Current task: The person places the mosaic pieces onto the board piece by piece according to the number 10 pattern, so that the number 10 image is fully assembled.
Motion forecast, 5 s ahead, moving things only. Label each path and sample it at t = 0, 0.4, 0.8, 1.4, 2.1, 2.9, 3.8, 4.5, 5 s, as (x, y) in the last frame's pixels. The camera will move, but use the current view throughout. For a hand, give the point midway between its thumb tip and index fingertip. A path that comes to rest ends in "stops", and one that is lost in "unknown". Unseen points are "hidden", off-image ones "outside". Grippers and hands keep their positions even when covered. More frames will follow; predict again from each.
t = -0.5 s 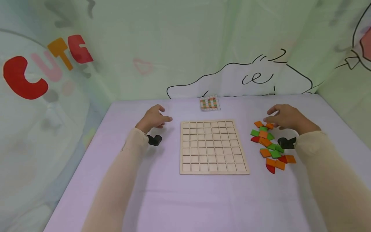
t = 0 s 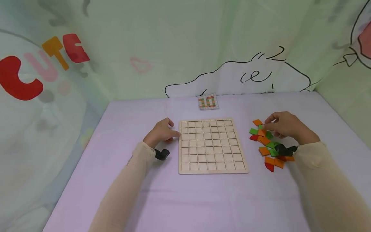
red quarter-circle tile: (254, 138) (254, 138) (252, 137) (235, 124) (224, 124) (222, 127) stops
right hand: (272, 126) (264, 133) (261, 139) (243, 124) (233, 123) (231, 125) (231, 125) (230, 126) (256, 120)

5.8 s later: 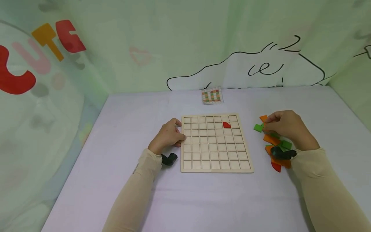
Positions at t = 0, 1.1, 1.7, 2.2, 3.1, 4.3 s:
orange square tile: (267, 129) (230, 121) (222, 120) (219, 121) (218, 124) (219, 125)
right hand: (271, 126) (238, 119) (230, 119) (228, 119) (227, 120) (229, 118)

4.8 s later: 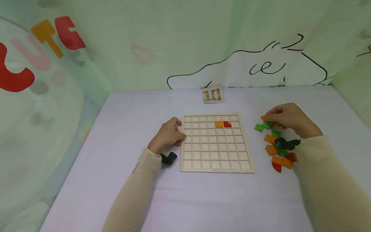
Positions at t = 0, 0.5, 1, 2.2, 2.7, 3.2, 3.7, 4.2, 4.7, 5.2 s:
red quarter-circle tile: hidden hidden (272, 125) (274, 132) (237, 122) (220, 117) (218, 116) (214, 119) (212, 122) (212, 124)
right hand: (273, 117) (279, 124) (281, 127) (283, 133) (246, 121) (228, 115) (226, 113) (223, 117) (221, 119) (219, 120)

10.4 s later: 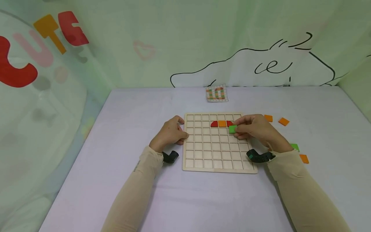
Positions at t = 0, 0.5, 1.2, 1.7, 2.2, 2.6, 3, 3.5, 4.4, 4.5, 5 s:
green square tile: (261, 131) (261, 131) (261, 131) (261, 131) (259, 130) (254, 128) (253, 123) (242, 123) (227, 128) (226, 128) (221, 128)
right hand: (242, 126) (242, 127) (241, 127) (261, 121) (269, 133) (264, 127) (260, 120) (251, 120) (237, 126) (236, 127) (232, 125)

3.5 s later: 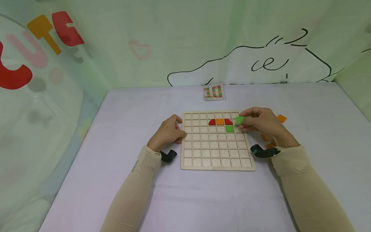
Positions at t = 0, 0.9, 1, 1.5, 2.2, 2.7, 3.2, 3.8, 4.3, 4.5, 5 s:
green square tile: (239, 121) (225, 127) (224, 127) (219, 127) (213, 128) stops
right hand: (248, 118) (234, 124) (234, 125) (230, 124) (223, 127) (222, 127) (217, 129) (216, 129) (216, 130) (217, 128) (227, 123)

